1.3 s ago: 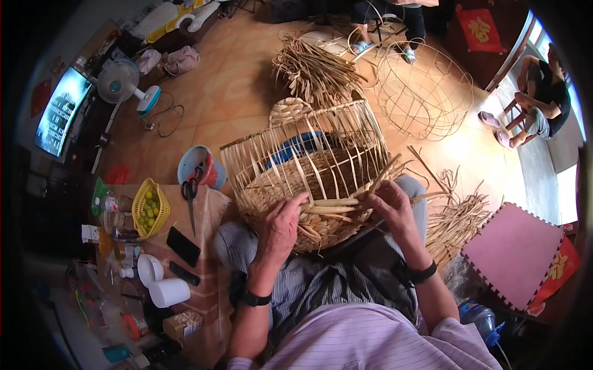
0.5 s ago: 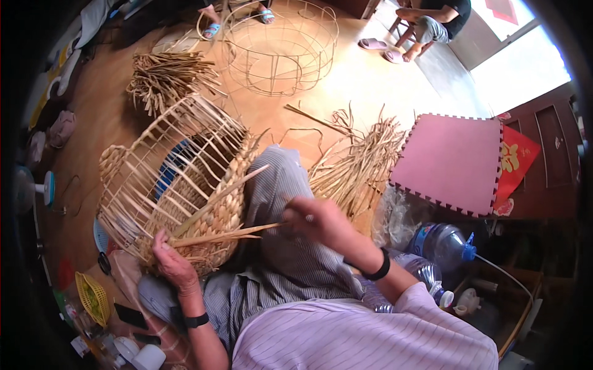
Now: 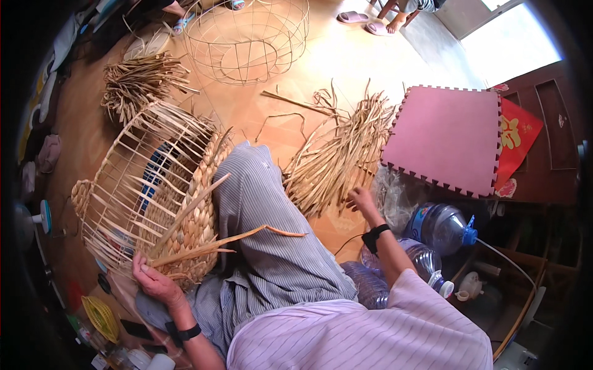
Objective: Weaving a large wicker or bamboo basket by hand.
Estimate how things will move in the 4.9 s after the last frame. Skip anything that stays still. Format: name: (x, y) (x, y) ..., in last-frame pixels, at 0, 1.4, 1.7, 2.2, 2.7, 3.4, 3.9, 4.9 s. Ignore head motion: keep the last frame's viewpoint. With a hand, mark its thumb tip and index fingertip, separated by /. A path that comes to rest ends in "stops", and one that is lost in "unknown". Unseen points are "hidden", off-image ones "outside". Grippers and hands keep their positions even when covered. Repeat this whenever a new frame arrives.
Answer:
large half-woven wicker basket: (156, 192) (154, 189) (154, 191) (147, 204) (136, 224) (142, 226) (141, 223) (138, 222)
wide pale straw strand: hidden (317, 188) (338, 170) (334, 155) (236, 228) (221, 217) (227, 220) (225, 197)
left hand: (142, 266)/(136, 254) (141, 270)/(135, 257) (143, 263)/(137, 251) (146, 268)/(135, 259) (161, 251)/(152, 242) (164, 251)/(152, 241) (159, 252)/(149, 241) (163, 251)/(153, 236)
right hand: (349, 191)/(347, 195) (322, 192)/(324, 185) (337, 173)/(337, 170) (334, 151)/(323, 142) (170, 243)/(166, 233) (162, 237)/(163, 232) (168, 241)/(161, 235) (204, 225)/(197, 217)

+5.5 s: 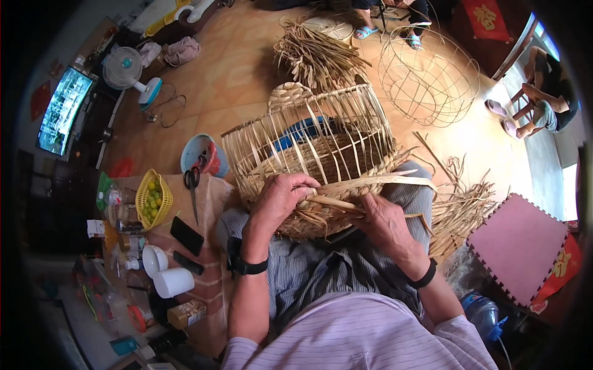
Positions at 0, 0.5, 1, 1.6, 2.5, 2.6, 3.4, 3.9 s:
wide pale straw strand: (380, 179) (398, 178) (380, 177) (408, 180) (417, 215) (417, 215) (416, 227) (384, 229)
left hand: (311, 192)/(314, 185) (314, 192)/(316, 183) (320, 194)/(313, 186) (335, 208)/(313, 172) (332, 207)/(317, 183) (332, 208)/(317, 182) (279, 198)/(278, 187) (213, 208)/(209, 197)
right hand: (353, 215)/(362, 208) (347, 190)/(354, 196) (373, 180)/(359, 187) (315, 153)/(312, 154) (330, 182)/(331, 163) (331, 180)/(333, 161) (338, 182)/(344, 178) (390, 193)/(382, 213)

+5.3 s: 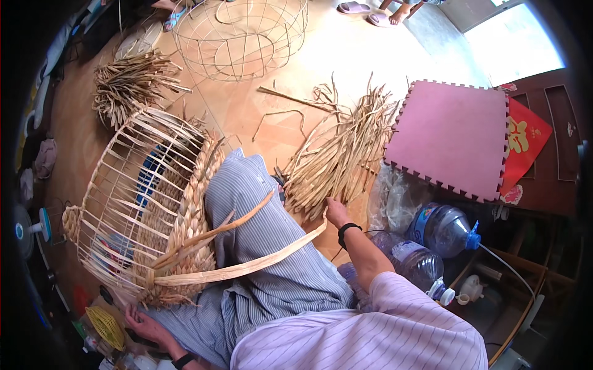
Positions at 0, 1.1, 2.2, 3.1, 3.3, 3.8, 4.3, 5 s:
large half-woven wicker basket: (148, 205) (148, 205) (160, 205) (166, 197) (165, 197) (162, 199) stops
wide pale straw strand: (248, 267) (248, 267) (248, 267) (248, 267) (248, 267) (248, 267) (210, 258) (212, 257)
thin tan straw strand: (332, 185) (329, 181) (372, 173) (235, 214) (237, 215) (240, 212) (223, 180) (252, 199)
left hand: (137, 316)/(127, 306) (138, 315)/(128, 306) (148, 302)/(142, 295) (161, 260)/(156, 257) (156, 258)/(143, 245) (159, 257)/(150, 253) (165, 260)/(160, 257) (161, 258)/(158, 248)
right hand: (329, 206)/(326, 200) (324, 199)/(323, 196) (395, 118)/(390, 106) (170, 248)/(165, 235) (161, 250)/(159, 240) (171, 256)/(165, 242) (182, 237)/(175, 232) (195, 240)/(186, 228)

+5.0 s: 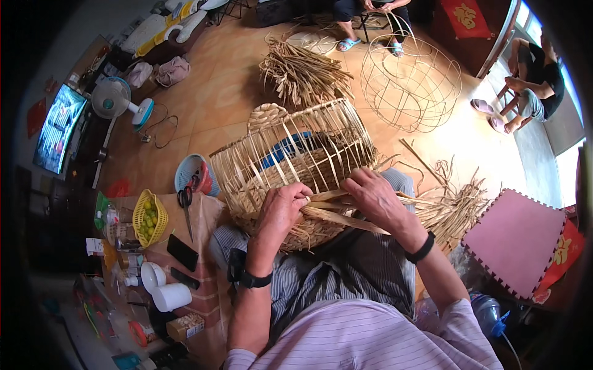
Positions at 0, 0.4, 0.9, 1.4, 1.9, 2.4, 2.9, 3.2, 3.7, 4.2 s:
large half-woven wicker basket: (294, 170) (296, 171) (294, 171) (296, 172) (295, 173) (299, 173) (306, 174) stops
wide pale straw strand: (350, 222) (398, 234) (397, 179) (358, 167) (358, 172) (348, 153) (354, 199) (353, 203) (357, 216) (337, 189)
thin tan straw strand: (403, 199) (375, 193) (384, 192) (394, 192) (390, 191) hidden hidden hidden hidden hidden
left hand: (303, 200)/(305, 192) (306, 200)/(310, 193) (301, 206)/(306, 197) (313, 202)/(308, 194) (313, 199)/(309, 194) (313, 213)/(309, 189) (318, 207)/(316, 194) (318, 202)/(318, 192) (325, 208)/(319, 190) (325, 207)/(324, 193)
right hand: (346, 203)/(349, 190) (336, 226)/(342, 209) (337, 192)/(336, 187) (342, 195)/(344, 184) (327, 193)/(326, 165) (311, 179)/(309, 168) (323, 188)/(313, 181) (320, 189)/(319, 179) (326, 189)/(325, 176) (320, 184)/(327, 178)

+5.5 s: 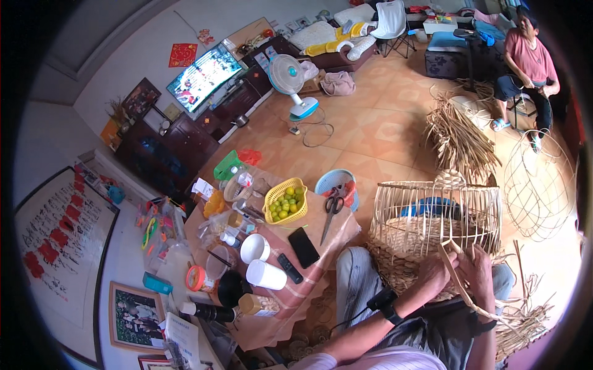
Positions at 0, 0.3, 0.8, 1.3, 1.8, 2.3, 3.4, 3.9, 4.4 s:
wide pale straw strand: (460, 289) (452, 294) (418, 298) (374, 272) (401, 232) (402, 233) (466, 278) (468, 272) (469, 273)
left hand: (457, 261)/(452, 260) (448, 269)/(444, 267) (432, 264)/(433, 259) (404, 251)/(409, 245) (417, 267)/(429, 256) (418, 258)/(427, 252) (423, 257)/(429, 253) stops
right hand: (460, 258)/(466, 260) (455, 260)/(462, 264) (445, 262)/(449, 261) (473, 253)/(482, 247) (456, 265)/(462, 262) (433, 262)/(445, 251) (522, 282)/(510, 279) (466, 313)/(475, 307) (441, 295)/(449, 285)

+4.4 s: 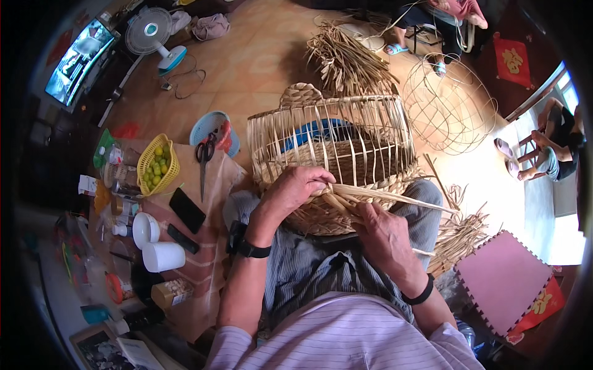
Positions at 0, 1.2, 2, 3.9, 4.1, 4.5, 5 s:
large half-woven wicker basket: (332, 162) (334, 158) (332, 161) (340, 151) (336, 153) (333, 157) (333, 159)
wide pale straw strand: (385, 195) (392, 189) (393, 172) (331, 242) (278, 216) (273, 169) (278, 182)
left hand: (323, 187)/(330, 180) (332, 190)/(329, 183) (328, 202)/(330, 177) (317, 200)/(327, 188) (318, 195)/(331, 182) (306, 189)/(327, 177) (223, 209)/(217, 196)
right hand: (357, 225)/(363, 213) (344, 205)/(351, 195) (331, 169)/(331, 159) (337, 186)/(345, 172) (375, 166)/(378, 163) (356, 202)/(370, 188) (372, 197)/(375, 200)

